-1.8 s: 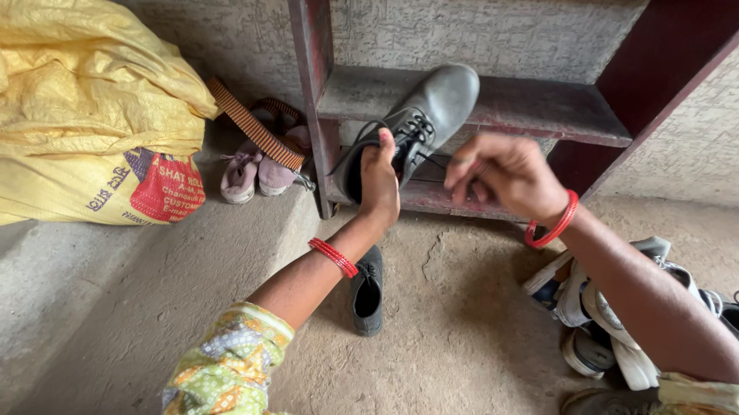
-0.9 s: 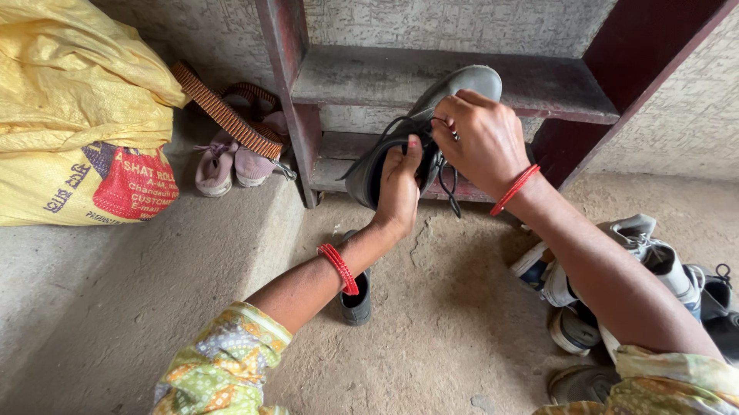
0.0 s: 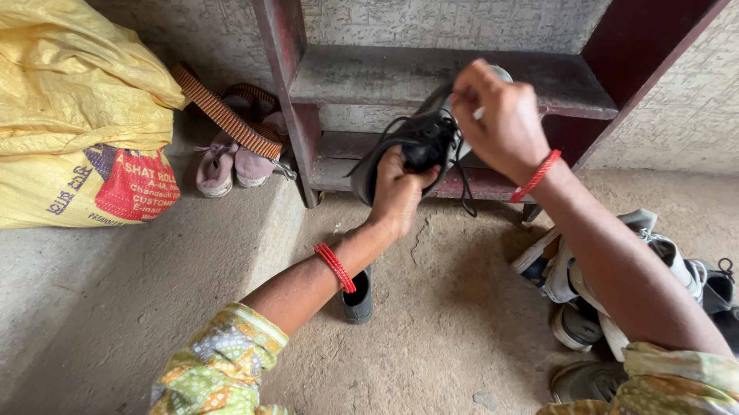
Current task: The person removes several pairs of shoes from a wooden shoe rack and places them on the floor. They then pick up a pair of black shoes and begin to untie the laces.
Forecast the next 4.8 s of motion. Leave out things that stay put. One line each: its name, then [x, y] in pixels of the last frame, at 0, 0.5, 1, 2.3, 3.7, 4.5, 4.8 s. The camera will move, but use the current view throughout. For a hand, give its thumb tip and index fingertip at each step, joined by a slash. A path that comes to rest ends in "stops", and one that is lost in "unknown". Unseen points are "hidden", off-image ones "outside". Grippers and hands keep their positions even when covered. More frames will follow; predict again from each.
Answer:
black leather shoe: [425, 133] [420, 124] [425, 125] [419, 118] [430, 133] [426, 149] [423, 143]
black shoelace: [455, 156] [439, 169] [453, 172] [431, 125] [458, 137] [457, 153] [458, 143]
left hand: [437, 169]/[430, 147] [431, 169]/[425, 147] [438, 168]/[431, 151] [419, 164]/[410, 149] [416, 145]/[425, 150] [423, 150]/[431, 154] [425, 147]/[432, 148]
right hand: [472, 87]/[465, 88] [450, 129]/[455, 124] [463, 121]/[457, 130] [484, 124]/[481, 139] [498, 78]/[489, 73] [470, 105]/[461, 111] [482, 84]/[477, 86]

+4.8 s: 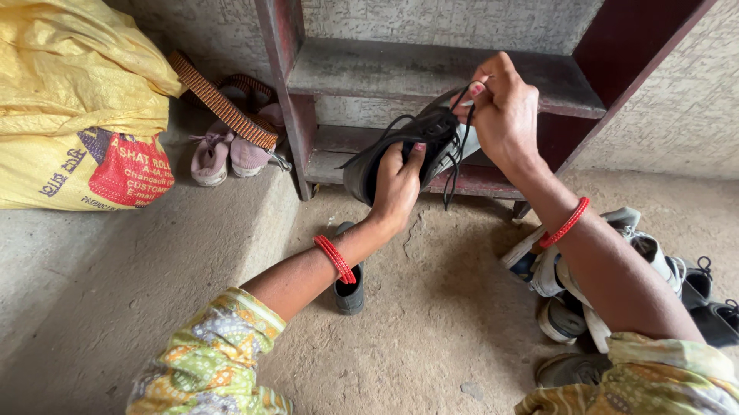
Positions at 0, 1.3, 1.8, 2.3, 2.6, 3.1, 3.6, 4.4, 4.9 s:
black leather shoe: [420, 138] [426, 136] [413, 127] [417, 128] [417, 121] [415, 114] [412, 125] stops
black shoelace: [455, 138] [449, 138] [438, 150] [440, 157] [451, 162] [457, 112] [463, 95] [454, 157] [452, 149]
left hand: [422, 142]/[430, 144] [424, 143]/[427, 148] [423, 146]/[414, 145] [428, 147]/[420, 147] [427, 142]/[417, 145] [415, 140]/[403, 143] [410, 141]/[397, 143] [432, 146]/[416, 148] [423, 149]/[411, 146]
right hand: [480, 80]/[475, 82] [493, 70]/[485, 65] [474, 112]/[471, 110] [451, 118]/[448, 120] [462, 106]/[465, 122] [494, 81]/[489, 91] [532, 67]/[530, 66] [450, 106]/[441, 98] [464, 87]/[467, 91]

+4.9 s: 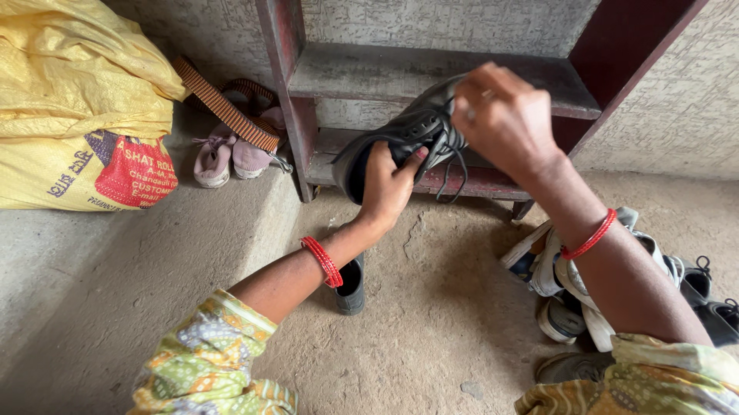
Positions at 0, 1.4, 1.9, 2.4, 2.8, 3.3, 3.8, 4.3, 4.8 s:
black leather shoe: [413, 131] [402, 135] [405, 130] [407, 128] [411, 123] [405, 123] [402, 116] [388, 106] [413, 131]
black shoelace: [453, 150] [448, 173] [453, 155] [451, 156] [437, 176] [427, 198] [470, 171] [524, 186] [455, 178]
left hand: [424, 149]/[412, 147] [424, 154]/[409, 149] [431, 158]/[407, 142] [425, 160]/[399, 142] [425, 151]/[406, 140] [419, 147]/[400, 134] [412, 141]/[390, 132] [401, 129]/[377, 118] [424, 152]/[416, 138]
right hand: [464, 89]/[468, 93] [437, 111]/[443, 106] [461, 81]/[468, 83] [523, 81]/[520, 83] [454, 144]/[457, 136] [447, 141]/[450, 138] [468, 144]/[481, 135] [539, 154]/[547, 149] [448, 127]/[447, 106]

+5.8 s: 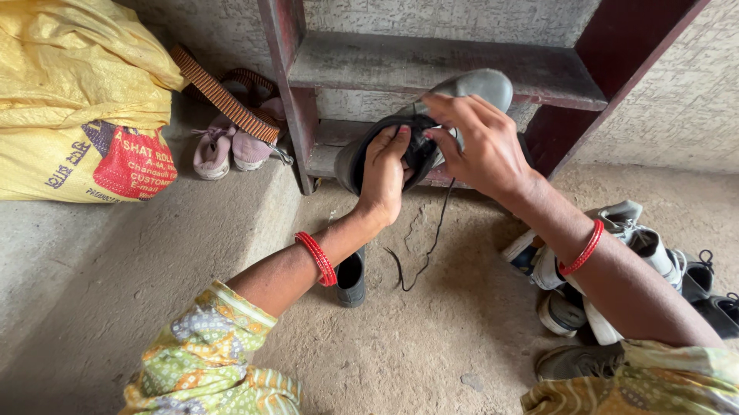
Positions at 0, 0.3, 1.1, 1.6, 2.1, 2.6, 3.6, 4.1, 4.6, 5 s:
black leather shoe: [416, 122] [424, 113] [413, 111] [422, 104] [427, 102] [409, 90] [431, 94] [417, 112] [414, 193] [406, 223]
black shoelace: [441, 214] [431, 209] [424, 196] [432, 194] [431, 193] [469, 186] [434, 203] [442, 225] [417, 279] [417, 279]
left hand: [405, 128]/[417, 130] [408, 118]/[422, 124] [403, 111]/[389, 150] [398, 102]/[403, 121] [414, 120]/[411, 112] [381, 101]/[377, 89] [431, 127]/[406, 102] [407, 138]/[386, 116] [405, 204]/[399, 194] [410, 237]/[405, 231]
right hand: [429, 133]/[430, 104] [430, 129]/[440, 121] [429, 129]/[429, 128] [440, 112]/[435, 108] [453, 122]/[455, 113] [495, 105]/[502, 102] [461, 122]/[467, 113] [471, 149]/[474, 145] [470, 204]/[470, 203] [419, 227]/[416, 223]

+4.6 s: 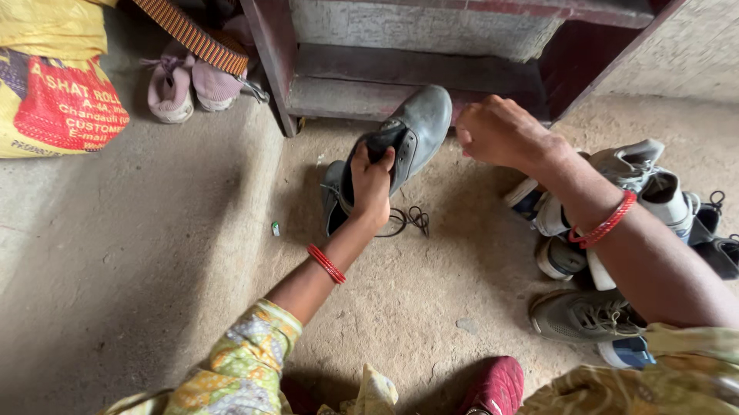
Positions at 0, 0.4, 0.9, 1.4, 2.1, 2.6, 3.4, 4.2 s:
black leather shoe: [404, 138] [393, 171] [379, 184] [381, 217] stops
black leather shoe: [336, 198] [336, 198] [336, 198] [326, 195] [320, 199] [299, 140] [332, 119] [340, 145]
black shoelace: [331, 193] [331, 193] [331, 193] [321, 188] [314, 192] [305, 148] [346, 153] [359, 197]
left hand: [392, 149]/[385, 137] [396, 184]/[391, 177] [375, 199]/[379, 193] [331, 221]/[331, 215] [332, 216]/[334, 214] [324, 180]/[324, 177] [342, 168]/[345, 159] [346, 170]/[349, 159]
right hand: [466, 148]/[466, 146] [407, 173]/[403, 169] [377, 196]/[373, 181] [347, 200]/[341, 193] [341, 199]/[338, 192] [335, 165]/[337, 160] [407, 139]/[421, 128] [417, 181]/[414, 173]

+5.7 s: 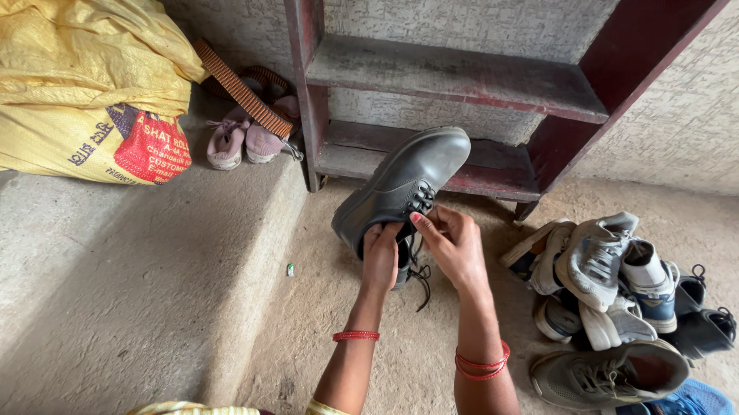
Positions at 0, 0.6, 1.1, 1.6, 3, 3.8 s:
black leather shoe: [401, 189] [393, 190] [383, 196] [397, 193] [376, 197] [391, 193]
black shoelace: [420, 205] [410, 211] [402, 217] [408, 218] [396, 212] [409, 209]
left hand: [398, 218]/[407, 219] [389, 222]/[390, 225] [379, 220]/[384, 217] [391, 223]/[392, 229] [399, 233]/[395, 230] [408, 237]/[406, 244]
right hand: [417, 215]/[426, 234] [423, 221]/[431, 239] [424, 236]/[422, 238] [426, 249]/[422, 245] [418, 234]/[406, 221] [412, 230]/[412, 216]

